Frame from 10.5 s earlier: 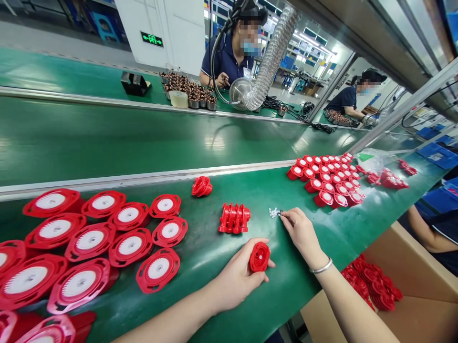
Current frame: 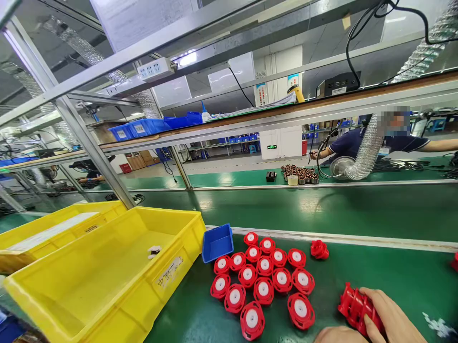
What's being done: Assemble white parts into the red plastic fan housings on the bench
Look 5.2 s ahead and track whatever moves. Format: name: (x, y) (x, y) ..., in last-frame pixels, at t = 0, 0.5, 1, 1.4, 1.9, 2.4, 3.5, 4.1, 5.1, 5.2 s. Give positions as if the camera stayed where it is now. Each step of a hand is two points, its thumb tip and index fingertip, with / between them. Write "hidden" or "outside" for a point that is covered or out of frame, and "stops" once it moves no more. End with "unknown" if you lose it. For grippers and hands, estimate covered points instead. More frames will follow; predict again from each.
stack of red plastic caps: hidden hidden (365, 313) (361, 312) outside (352, 338) (330, 296) stops
red plastic cap: hidden hidden (382, 318) (380, 318) (382, 341) (391, 335) outside (371, 341) outside outside

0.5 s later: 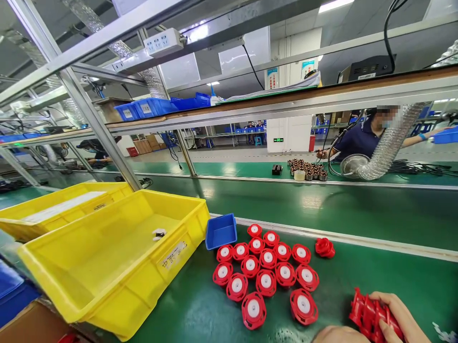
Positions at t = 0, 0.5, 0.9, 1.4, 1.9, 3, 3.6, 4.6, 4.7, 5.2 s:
stack of red plastic caps: hidden (368, 315) (366, 314) outside (354, 338) (334, 295) stops
red plastic cap: hidden (388, 322) (388, 323) outside (399, 342) outside outside outside outside outside

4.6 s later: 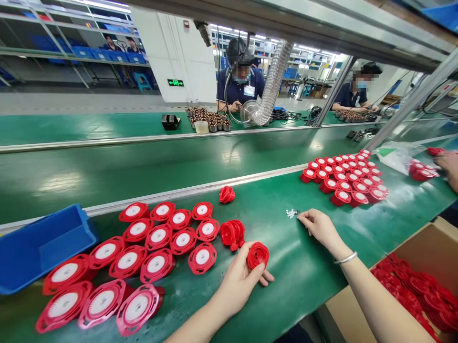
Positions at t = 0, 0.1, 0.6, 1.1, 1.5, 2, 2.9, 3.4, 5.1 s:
left hand: (269, 261)/(264, 249) (269, 262)/(264, 249) (265, 266)/(264, 247) (265, 273)/(263, 244) (266, 260)/(262, 246) (266, 254)/(264, 249) (270, 254)/(267, 252) (268, 256)/(265, 250) (264, 267)/(259, 252)
right hand: (298, 215)/(301, 221) (295, 219)/(298, 226) (265, 261)/(258, 258) (267, 263)/(256, 257) (282, 247)/(274, 246) (302, 212)/(298, 213) (296, 205)/(294, 205) (295, 204)/(295, 207) (265, 267)/(252, 250)

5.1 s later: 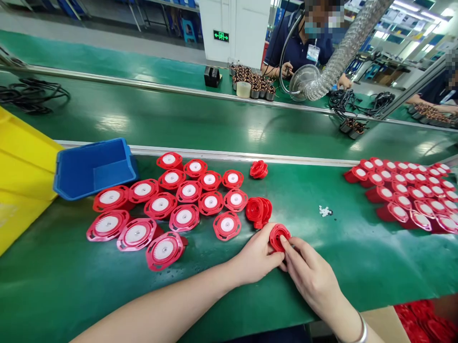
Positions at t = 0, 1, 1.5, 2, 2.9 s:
red plastic cap: (279, 238) (324, 269) outside stops
red plastic cap: (259, 170) (259, 170) (259, 170) (259, 170) (277, 199)
right hand: (288, 258)/(281, 238) (302, 273)/(301, 252) outside (348, 231)/(342, 217) (280, 203)/(273, 188)

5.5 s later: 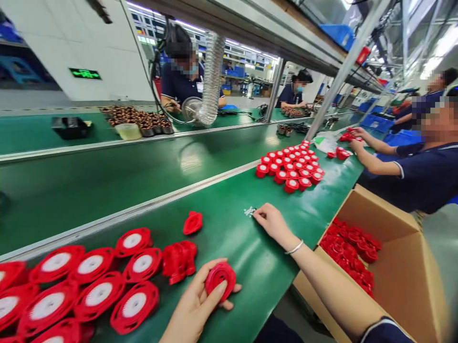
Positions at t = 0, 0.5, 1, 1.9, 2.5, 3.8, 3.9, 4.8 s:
red plastic cap: (220, 281) (222, 279) (221, 277) (221, 277) (221, 271) stops
right hand: (255, 215)/(254, 219) (256, 214)/(255, 219) (256, 219)/(256, 223) (254, 218)/(254, 222) (227, 274)/(218, 275) (260, 209)/(261, 214) (260, 211)/(260, 216) (230, 275)/(213, 273)

